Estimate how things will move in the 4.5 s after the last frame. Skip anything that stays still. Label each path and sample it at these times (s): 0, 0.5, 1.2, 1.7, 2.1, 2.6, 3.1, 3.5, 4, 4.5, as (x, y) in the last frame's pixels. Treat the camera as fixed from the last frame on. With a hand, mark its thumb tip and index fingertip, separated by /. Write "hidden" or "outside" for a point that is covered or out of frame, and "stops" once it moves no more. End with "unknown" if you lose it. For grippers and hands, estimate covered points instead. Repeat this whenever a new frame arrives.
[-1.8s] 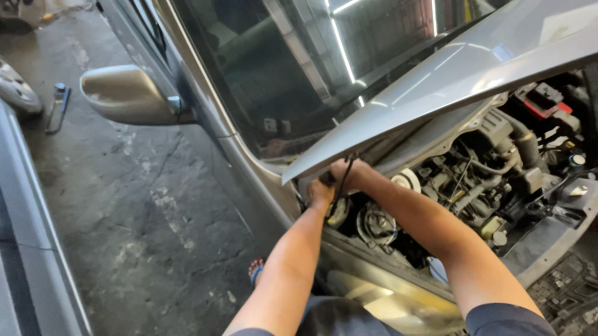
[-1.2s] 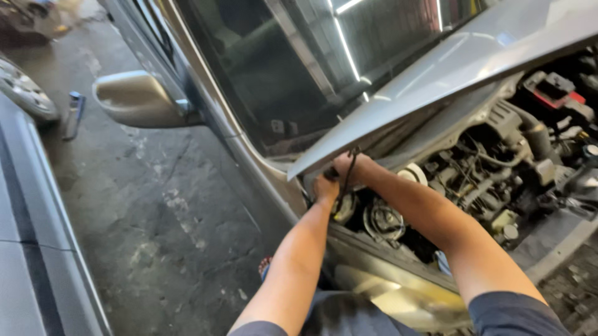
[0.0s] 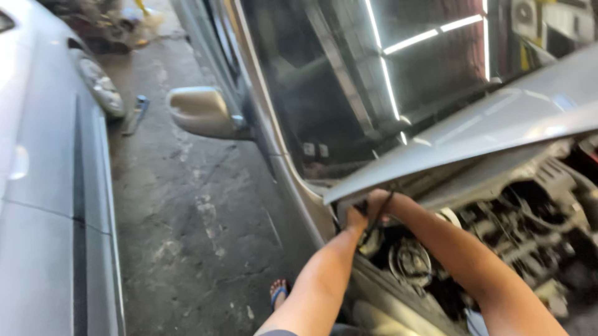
metal ratchet wrench: (378, 214) (380, 201) (379, 209) (392, 226) (383, 206) (381, 211) (385, 229) (380, 213) (399, 190) (384, 222)
left hand: (374, 203)/(362, 194) (371, 201)/(367, 196) (375, 205)/(365, 196) (372, 203)/(363, 195) (372, 204)/(366, 203) (370, 210)/(362, 210) (371, 205)/(364, 208) (369, 204)/(363, 209) (369, 207)/(363, 209) (372, 206)/(365, 205)

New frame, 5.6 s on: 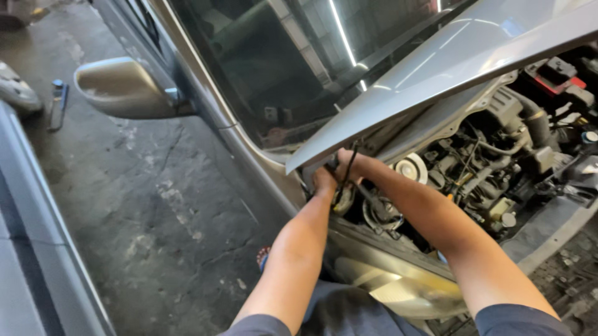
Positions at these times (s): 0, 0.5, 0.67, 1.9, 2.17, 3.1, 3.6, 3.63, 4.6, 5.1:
metal ratchet wrench: (360, 189) (349, 172) (351, 162) (353, 160) (360, 190) (354, 192) (352, 193) (353, 191) (362, 175) (367, 162)
left hand: (327, 155)/(332, 159) (333, 163)/(327, 163) (334, 163)/(327, 164) (338, 162)/(329, 162) (338, 162)/(328, 161) (332, 159)/(325, 163) stops
right hand: (336, 180)/(340, 174) (335, 177)/(336, 173) (330, 157)/(322, 148) (336, 170)/(334, 159) (334, 184)/(330, 167) (367, 209)/(369, 198) (366, 211)/(368, 198) (368, 207)/(369, 196) (379, 188)/(375, 171) (384, 179)/(381, 162)

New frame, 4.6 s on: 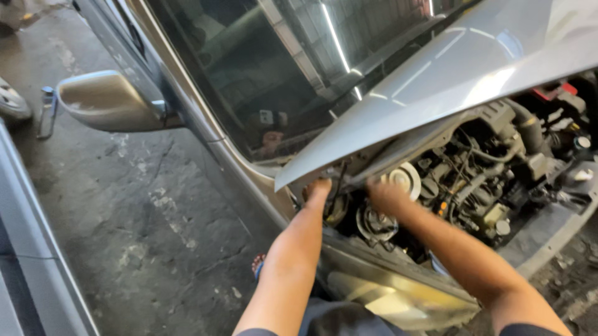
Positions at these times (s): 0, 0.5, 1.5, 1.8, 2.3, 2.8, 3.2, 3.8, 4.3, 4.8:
metal ratchet wrench: (355, 187) (360, 174) (361, 163) (348, 194) (351, 180) (351, 164) (352, 164) (345, 197) (355, 172) (348, 196)
right hand: (372, 201)/(368, 183) (377, 191)/(375, 174) (375, 183)/(373, 170) (359, 209)/(358, 192) (364, 192)/(362, 177) (362, 176)/(362, 171) (368, 176)/(367, 167) (347, 216)/(354, 209) (366, 180)/(368, 171) (347, 199)/(360, 205)

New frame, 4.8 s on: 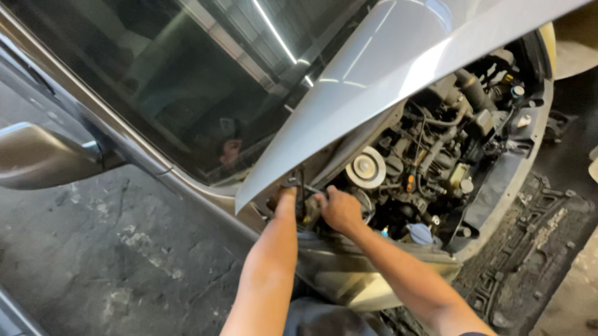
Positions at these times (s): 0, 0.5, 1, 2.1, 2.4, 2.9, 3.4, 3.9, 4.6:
metal ratchet wrench: (317, 191) (322, 187) (354, 164) (375, 127) (371, 126) (356, 129) (423, 107) (444, 75) (453, 63)
left hand: (295, 164)/(285, 166) (306, 167)/(297, 168) (297, 171)/(291, 165) (327, 238)/(324, 235) (327, 239)/(323, 236) (331, 242)/(328, 238) (364, 208)/(360, 203) (407, 89)/(386, 71) (404, 72)/(390, 64)
right hand: (317, 195)/(330, 197) (322, 195)/(329, 191) (342, 165)/(353, 155) (320, 139)/(326, 126) (320, 137)/(320, 124) (336, 139)/(342, 125) (421, 101)/(434, 99) (440, 70)/(454, 71) (412, 52)/(427, 51)

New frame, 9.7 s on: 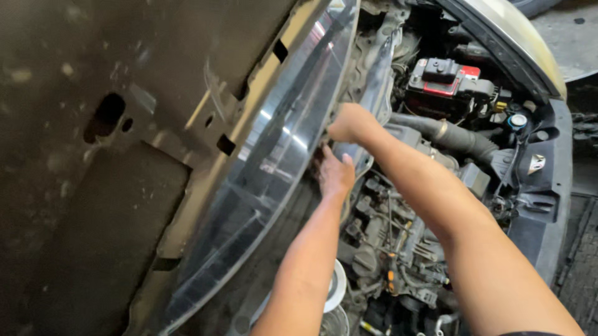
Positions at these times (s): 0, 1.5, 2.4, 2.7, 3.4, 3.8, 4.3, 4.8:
right hand: (334, 132)/(334, 125) (331, 132)/(326, 124) (328, 135)/(324, 130) (323, 135)/(322, 131) (326, 136)/(331, 127) (331, 135)/(330, 127) (323, 136)/(325, 131) (330, 134)/(329, 128)

